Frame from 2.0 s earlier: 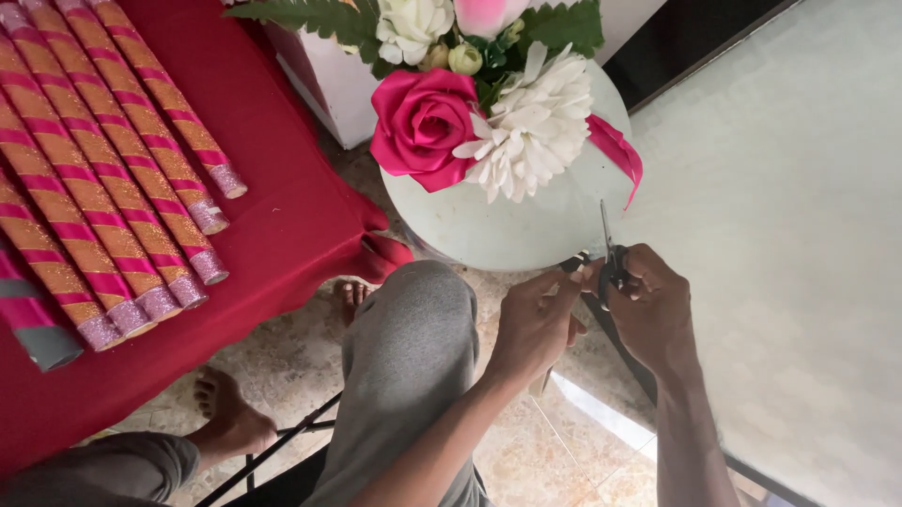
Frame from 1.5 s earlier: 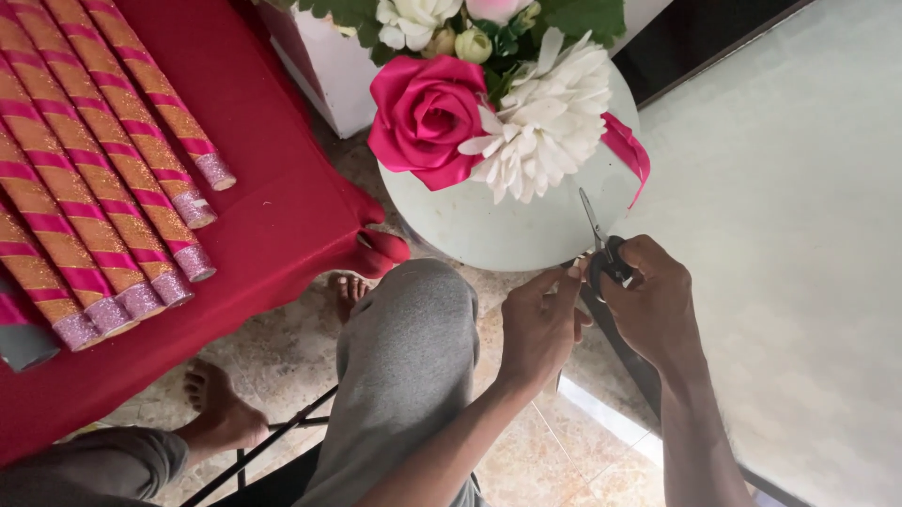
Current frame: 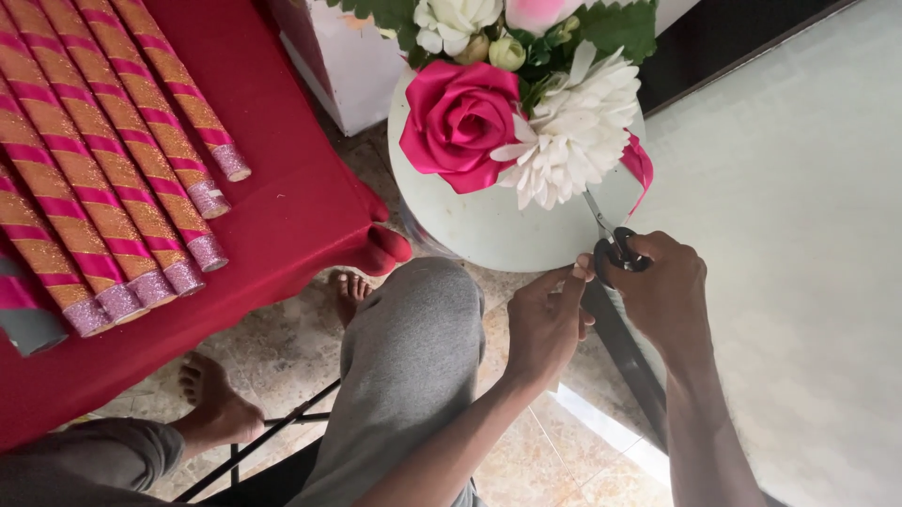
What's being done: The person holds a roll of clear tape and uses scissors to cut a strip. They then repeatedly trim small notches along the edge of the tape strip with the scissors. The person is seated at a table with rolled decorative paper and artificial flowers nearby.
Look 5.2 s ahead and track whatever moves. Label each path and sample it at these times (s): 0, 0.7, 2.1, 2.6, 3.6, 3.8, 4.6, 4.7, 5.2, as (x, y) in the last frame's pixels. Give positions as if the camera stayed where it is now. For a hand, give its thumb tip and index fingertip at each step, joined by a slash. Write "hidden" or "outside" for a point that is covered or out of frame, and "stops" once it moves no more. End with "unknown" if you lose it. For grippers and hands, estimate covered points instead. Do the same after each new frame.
black-handled scissors: (609, 235) (652, 313) (639, 301) (642, 307) (596, 240) (593, 238) (636, 310) stops
left hand: (578, 270)/(595, 276) (586, 273)/(600, 287) (583, 273)/(597, 290) (580, 286)/(593, 301) (575, 278)/(594, 284) (571, 279)/(591, 283) (575, 275)/(592, 292) stops
right hand: (603, 261)/(616, 262) (639, 339)/(708, 333) (624, 321)/(699, 314) (634, 326)/(699, 316) (588, 272)/(614, 266) (586, 268)/(612, 264) (626, 336)/(696, 326) (624, 335)/(690, 323) (616, 327)/(685, 324)

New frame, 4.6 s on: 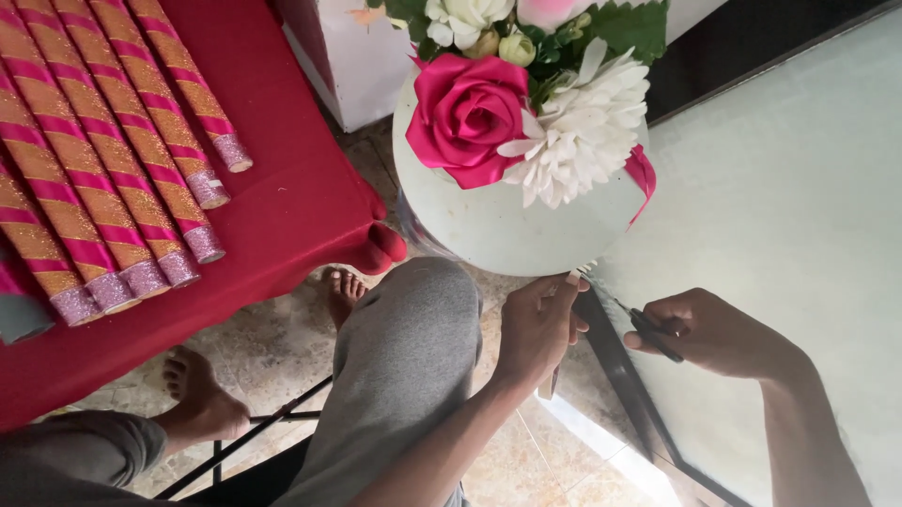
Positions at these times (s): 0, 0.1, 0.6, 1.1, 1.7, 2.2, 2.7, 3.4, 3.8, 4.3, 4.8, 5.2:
black-handled scissors: (633, 314) (631, 312) (628, 310) (628, 310) (651, 303) (618, 252) (586, 248) (592, 249) (628, 319) (620, 313) (620, 313) (638, 309)
roll of clear tape: (548, 380) (548, 380) (547, 381) (546, 382) (536, 388) (539, 382) (541, 381) (535, 385) (535, 387) (534, 387) (532, 390) (526, 392)
right hand: (623, 339)/(692, 331) (620, 339)/(687, 328) (613, 330)/(681, 329) (613, 329)/(685, 325) (639, 328)/(708, 324) (608, 283)/(651, 300) (580, 277)/(611, 275) (591, 275)/(623, 283) (614, 342)/(686, 338) (606, 333)/(677, 322) (607, 334)/(679, 324) (627, 337)/(697, 328)

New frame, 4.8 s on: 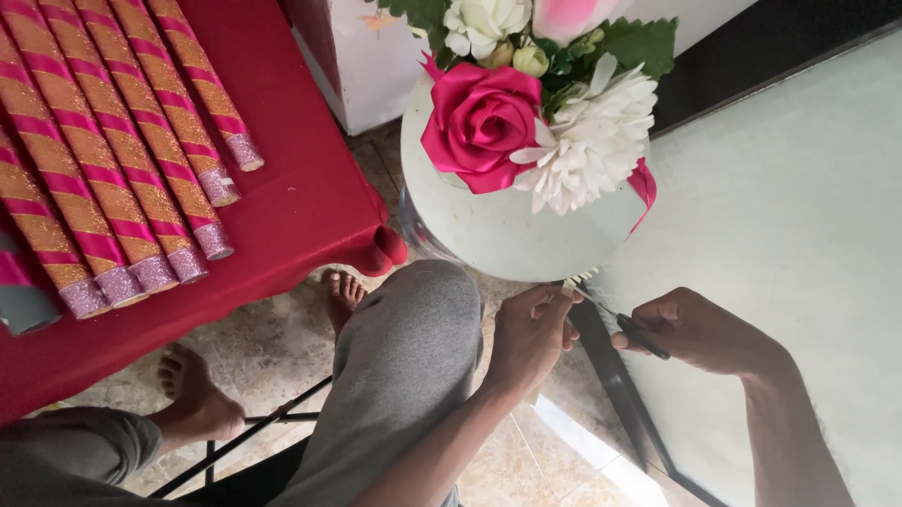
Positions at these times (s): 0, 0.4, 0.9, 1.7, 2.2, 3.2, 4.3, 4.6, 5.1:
black-handled scissors: (620, 320) (638, 316) (608, 259) (575, 246) (609, 278) (614, 319) (614, 268) (577, 254) (568, 247)
left hand: (573, 291)/(586, 306) (569, 292)/(583, 307) (571, 287)/(583, 302) (562, 287)/(572, 292) (566, 290)/(582, 308) (564, 292)/(582, 308) (559, 287)/(576, 303) (556, 292)/(575, 300) (551, 293)/(568, 297)
right hand: (607, 340)/(678, 331) (627, 343)/(696, 336) (600, 288)/(651, 304) (577, 278)/(606, 279) (592, 306)/(655, 318) (600, 338)/(666, 333) (599, 295)/(658, 309) (579, 285)/(604, 283) (568, 278)/(601, 282)

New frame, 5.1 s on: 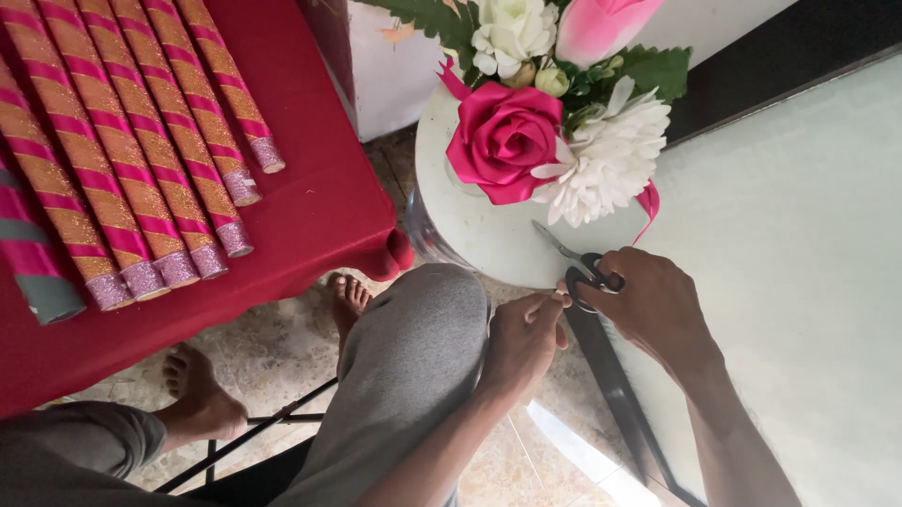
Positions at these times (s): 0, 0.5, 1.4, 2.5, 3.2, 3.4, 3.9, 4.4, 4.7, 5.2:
black-handled scissors: (575, 258) (604, 286) (626, 338) (612, 331) (642, 328) (641, 312) (614, 273) (568, 259) (566, 256) (591, 271)
left hand: (557, 302)/(574, 307) (559, 306)/(579, 317) (562, 302)/(577, 320) (564, 305)/(579, 323) (562, 312)/(577, 328) (558, 305)/(575, 318) (558, 297)/(574, 311) (555, 296)/(574, 308) (554, 302)/(569, 311) (555, 306)/(571, 315)
right hand: (574, 289)/(606, 294) (596, 315)/(633, 324) (615, 359)/(676, 358) (599, 349)/(663, 347) (632, 351)/(697, 348) (630, 335)/(695, 335) (598, 300)/(654, 318) (564, 292)/(599, 294) (567, 291)/(597, 289) (585, 301)/(607, 311)

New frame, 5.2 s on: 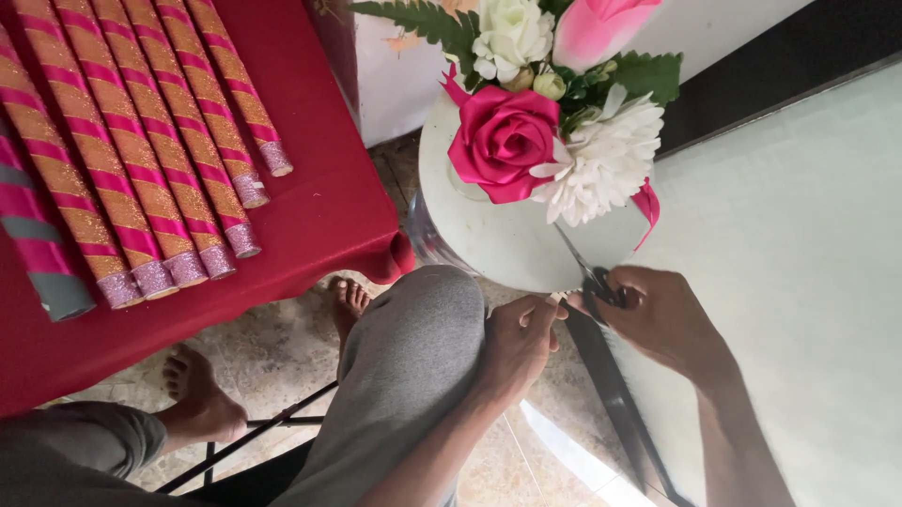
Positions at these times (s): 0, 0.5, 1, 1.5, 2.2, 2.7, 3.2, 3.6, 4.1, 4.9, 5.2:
black-handled scissors: (589, 273) (615, 343) (604, 333) (607, 333) (627, 320) (587, 269) (561, 262) (561, 260) (593, 302) (596, 336) (596, 336)
right hand: (583, 302)/(605, 312) (602, 363)/(669, 355) (591, 350)/(650, 352) (592, 350)/(653, 350) (613, 346)/(681, 341) (583, 302)/(609, 303) (558, 291)/(592, 297) (557, 290)/(591, 296) (585, 327)/(619, 337) (585, 358)/(620, 376) (582, 358)/(620, 376)

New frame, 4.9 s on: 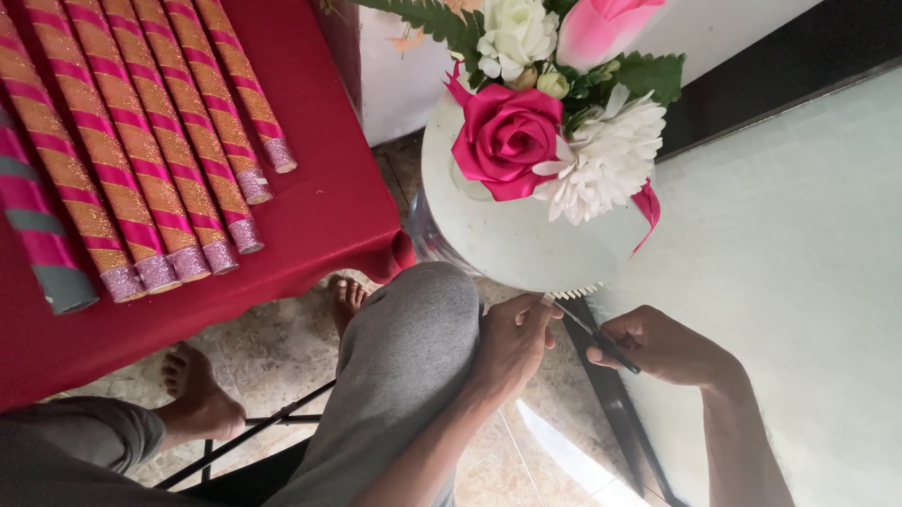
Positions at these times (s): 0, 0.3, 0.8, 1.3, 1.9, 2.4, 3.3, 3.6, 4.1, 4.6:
black-handled scissors: (596, 335) (597, 336) (597, 335) (609, 346) (610, 359) (604, 359) (607, 370) (599, 376) (655, 345) (625, 326)
roll of clear tape: hidden hidden hidden (516, 393) (544, 316) (544, 320) (552, 336) (554, 335) (553, 326) (552, 328)
left hand: (545, 309)/(565, 316) (547, 309)/(566, 316) (548, 315)/(566, 323) (568, 301)/(549, 331) (569, 316)/(531, 339) (574, 324)/(575, 331) (577, 334)/(556, 357) (579, 334)/(559, 355) (582, 322)/(542, 351) (583, 325)/(558, 353)
right hand: (585, 357)/(620, 375) (582, 357)/(620, 375) (584, 359)/(634, 369) (599, 374)/(665, 386) (605, 397)/(659, 389) (605, 407)/(630, 370) (609, 429)/(638, 384) (611, 434)/(635, 391) (619, 352)/(619, 342) (588, 332)/(592, 338)

